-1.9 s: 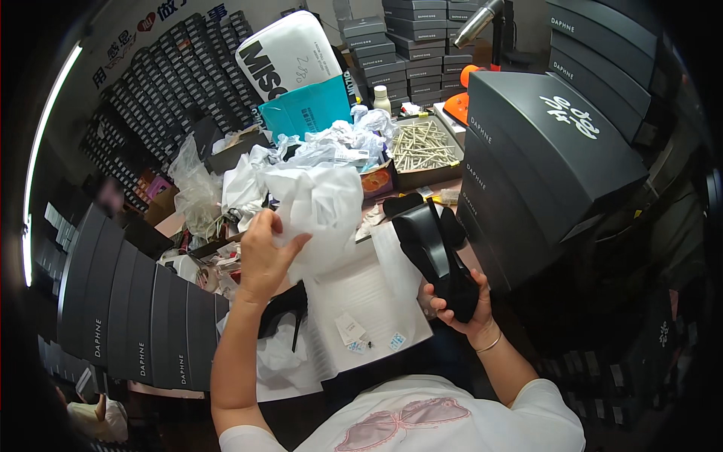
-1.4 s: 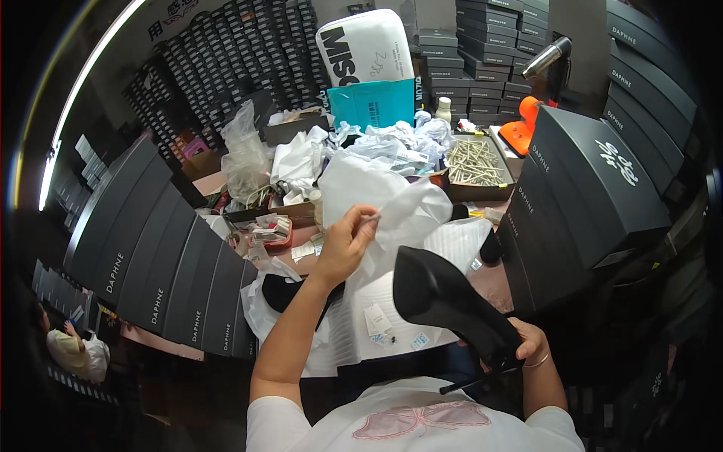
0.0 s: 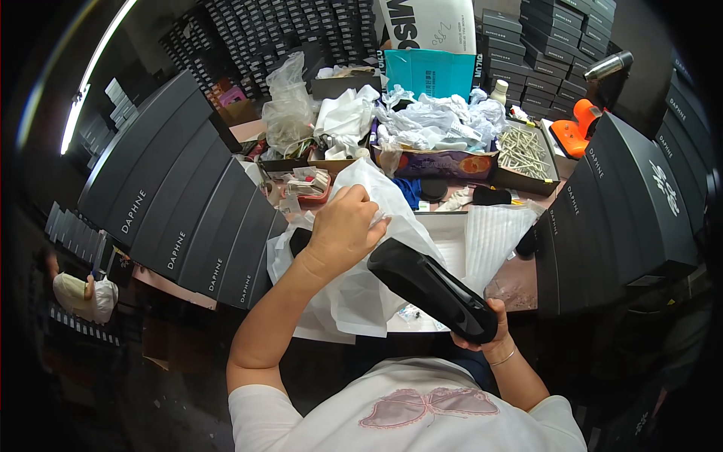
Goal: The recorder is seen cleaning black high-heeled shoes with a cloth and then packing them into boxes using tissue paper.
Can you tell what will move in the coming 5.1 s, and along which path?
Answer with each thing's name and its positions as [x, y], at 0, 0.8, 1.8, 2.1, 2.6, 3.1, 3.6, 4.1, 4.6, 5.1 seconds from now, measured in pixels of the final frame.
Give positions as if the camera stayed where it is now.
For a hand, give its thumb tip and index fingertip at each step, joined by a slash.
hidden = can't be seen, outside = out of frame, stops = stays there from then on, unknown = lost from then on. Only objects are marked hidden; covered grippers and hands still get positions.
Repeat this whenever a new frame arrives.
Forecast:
black high-heeled shoe: [435, 290] [418, 241] [468, 264] [441, 271] [425, 293] [425, 278] hidden hidden hidden hidden
black high-heeled shoe: [300, 242] [300, 242] [300, 242] [300, 242] [300, 242] [300, 242] [306, 245] [318, 286] [335, 284] [420, 229]
white tissue shoe bag: [373, 249] [404, 238] [458, 255] [433, 260] [409, 289] [406, 275] [391, 277] stops
white tissue shoe bag: [288, 266] [288, 266] [288, 266] [288, 266] [288, 266] [288, 266] [288, 266] [288, 266] [288, 266] [295, 242]
white ribbed foam sheet: [491, 240] [491, 240] [491, 240] [491, 240] [491, 240] [370, 284] [506, 247] stops
left hand: [383, 218]/[373, 211] [435, 339]/[450, 330] [429, 305]/[425, 269] [405, 297]/[404, 282] [350, 312]/[340, 298] [395, 326]/[385, 299] [307, 299]/[295, 288] [327, 278]/[333, 270] [354, 290]/[354, 276] [282, 219]/[280, 215]
right hand: [495, 297]/[453, 306] [419, 262]/[408, 244] [467, 264]/[448, 253] [446, 284]/[440, 275] [418, 290]/[426, 255] [431, 310]/[423, 278] [357, 257]/[363, 242] [403, 330]/[395, 306] [410, 347]/[394, 315] [507, 273]/[471, 261]

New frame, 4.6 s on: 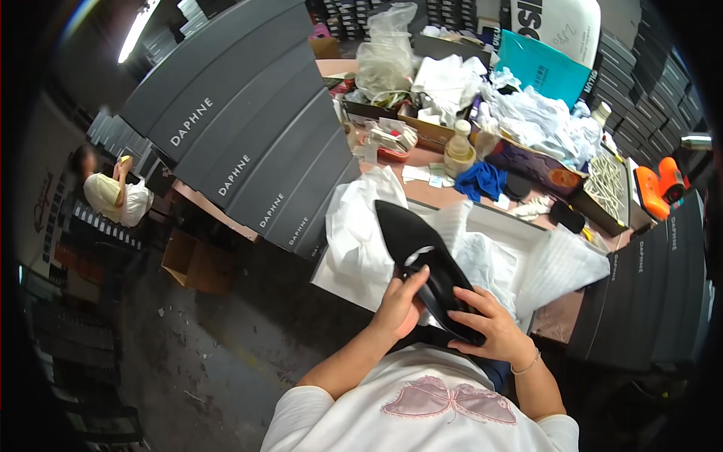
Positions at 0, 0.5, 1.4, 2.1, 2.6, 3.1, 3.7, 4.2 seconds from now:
black high-heeled shoe: [429, 271] [526, 251] [562, 292] [515, 228] [544, 235] [485, 274] [535, 336] [586, 352]
white tissue shoe bag: [359, 226] [381, 205] [526, 176] [601, 261] [618, 285] [538, 301] [575, 345] [592, 353]
white ribbed foam sheet: [554, 269] [554, 269] [554, 269] [554, 269] [554, 269] [554, 269] [554, 269] [506, 275]
left hand: [423, 270]/[424, 253] [360, 168]/[357, 163] [468, 199]/[491, 164] [488, 328]/[519, 307] [464, 368]/[472, 325] [418, 257]/[426, 221] [449, 317]/[454, 292] [473, 331]/[483, 313]
right hand: [458, 347]/[456, 310] [571, 305]/[541, 279] [593, 333]/[573, 312] [510, 288]/[503, 264] [493, 282]/[495, 256] [523, 312]/[502, 302] [536, 310]/[519, 295] [610, 337]/[603, 320]

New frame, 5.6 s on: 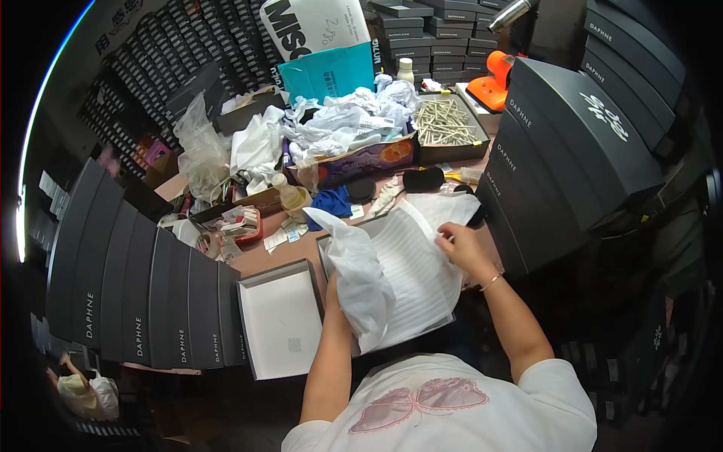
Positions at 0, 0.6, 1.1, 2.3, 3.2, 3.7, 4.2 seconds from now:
black high-heeled shoe: [361, 282] [379, 269] [379, 268] [376, 261] [386, 264] [388, 259] [379, 258]
white tissue shoe bag: [359, 277] [377, 267] [377, 266] [370, 262] [384, 263] [386, 260] [374, 262]
white ribbed foam sheet: [416, 266] [424, 263] [424, 263] [440, 262] [444, 258] [435, 251] [403, 271]
left hand: [349, 264]/[360, 252] [350, 260]/[339, 254] [351, 258]/[336, 253] [374, 290]/[355, 271] [383, 288]/[386, 251] [386, 283]/[387, 251] [321, 317]/[304, 312]
right hand: [437, 241]/[441, 232] [425, 236]/[427, 232] [422, 244]/[427, 239] [393, 291]/[385, 261] [457, 310]/[459, 309] [451, 303]/[453, 297] [429, 274]/[427, 250]

